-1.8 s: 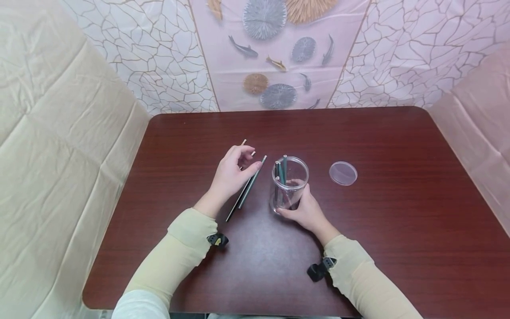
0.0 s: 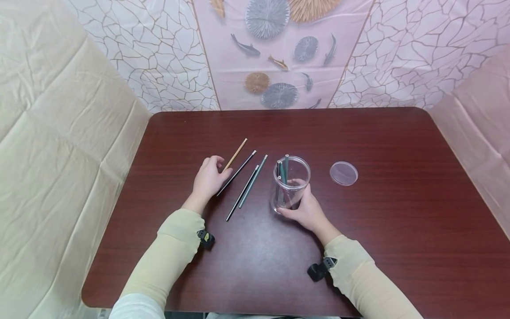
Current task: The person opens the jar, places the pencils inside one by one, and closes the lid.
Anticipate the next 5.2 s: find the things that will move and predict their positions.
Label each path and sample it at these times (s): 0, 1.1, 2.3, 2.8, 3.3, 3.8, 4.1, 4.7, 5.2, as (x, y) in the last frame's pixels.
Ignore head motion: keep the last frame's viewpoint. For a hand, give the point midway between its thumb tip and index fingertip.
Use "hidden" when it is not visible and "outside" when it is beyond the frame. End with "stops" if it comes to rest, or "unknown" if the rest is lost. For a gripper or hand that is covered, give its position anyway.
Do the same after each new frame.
yellow pencil: (231, 161) (231, 161) (230, 162) (230, 162) (226, 157) (223, 154) (222, 153) (224, 152) (226, 147)
left hand: (233, 165) (230, 170) (226, 177) (222, 175) (221, 162) (220, 155) (222, 151) (219, 143) (216, 136)

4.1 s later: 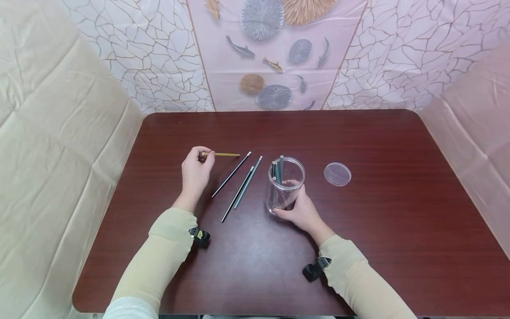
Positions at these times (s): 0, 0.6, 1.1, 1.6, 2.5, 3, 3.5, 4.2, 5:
yellow pencil: (217, 154) (219, 152) (220, 147) (224, 139) (233, 143) (242, 151) (250, 156) (259, 162) (269, 169)
left hand: (217, 152) (214, 144) (211, 136) (205, 128) (210, 126) (223, 131) (234, 136) (247, 143) (264, 152)

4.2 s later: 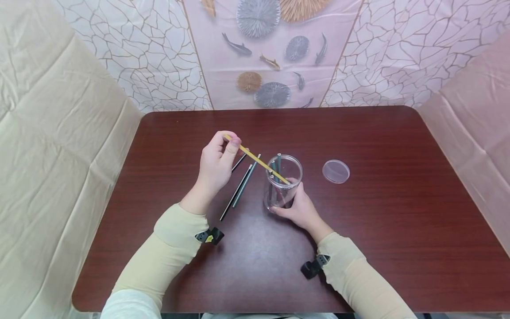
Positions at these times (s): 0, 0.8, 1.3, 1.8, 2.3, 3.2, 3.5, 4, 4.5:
yellow pencil: (257, 160) (267, 167) (273, 175) (274, 178) (275, 178) (276, 182) stops
left hand: (244, 141) (261, 151) (270, 157) (274, 163) (276, 161) (266, 156) (261, 155) (254, 154) (251, 156)

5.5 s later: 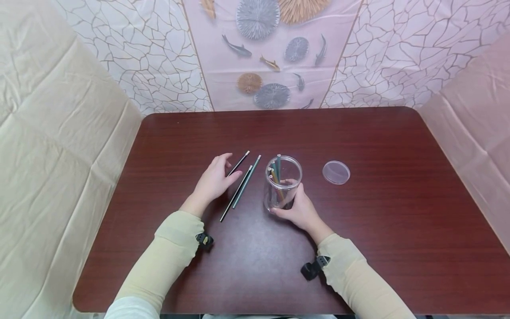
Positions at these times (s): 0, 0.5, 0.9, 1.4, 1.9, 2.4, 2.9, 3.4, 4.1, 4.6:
dark blue pencil: (229, 174) (229, 174) (229, 174) (229, 174) (230, 174) (231, 176) (230, 177) (227, 173) (223, 160) (219, 150)
left hand: (242, 163) (237, 170) (235, 177) (232, 181) (229, 185) (229, 186) (228, 186) (226, 179) (224, 163) (222, 153)

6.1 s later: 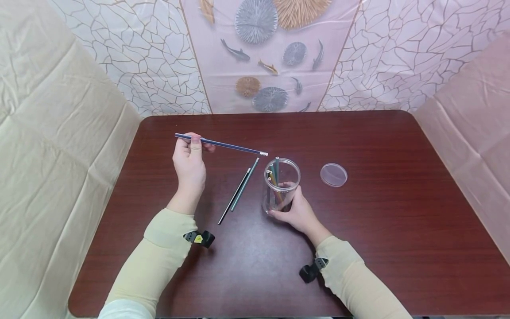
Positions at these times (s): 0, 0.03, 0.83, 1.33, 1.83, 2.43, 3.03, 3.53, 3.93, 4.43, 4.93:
dark blue pencil: (222, 144) (222, 144) (233, 149) (243, 155) (254, 162) (263, 168) (271, 176) (275, 182) stops
left hand: (205, 136) (205, 135) (218, 137) (231, 140) (245, 147) (258, 155) (270, 165) (270, 165) (264, 161) (256, 162) (245, 169)

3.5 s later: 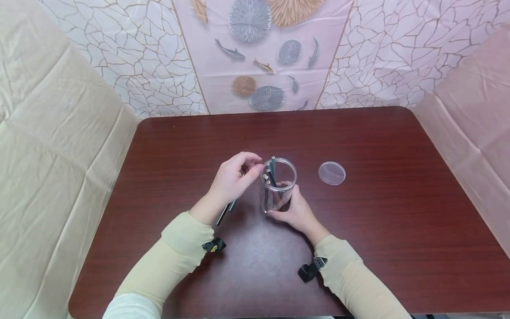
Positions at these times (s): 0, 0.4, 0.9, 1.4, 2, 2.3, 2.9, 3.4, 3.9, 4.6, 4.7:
black pencil: (233, 197) (233, 197) (233, 197) (233, 197) (233, 197) (233, 197) (233, 197) (231, 197) (227, 194) (222, 191) (222, 190)
left hand: (265, 164) (260, 161) (252, 162) (241, 169) (239, 175) (237, 180) (239, 189) (237, 193) (233, 194) (231, 187) (232, 187)

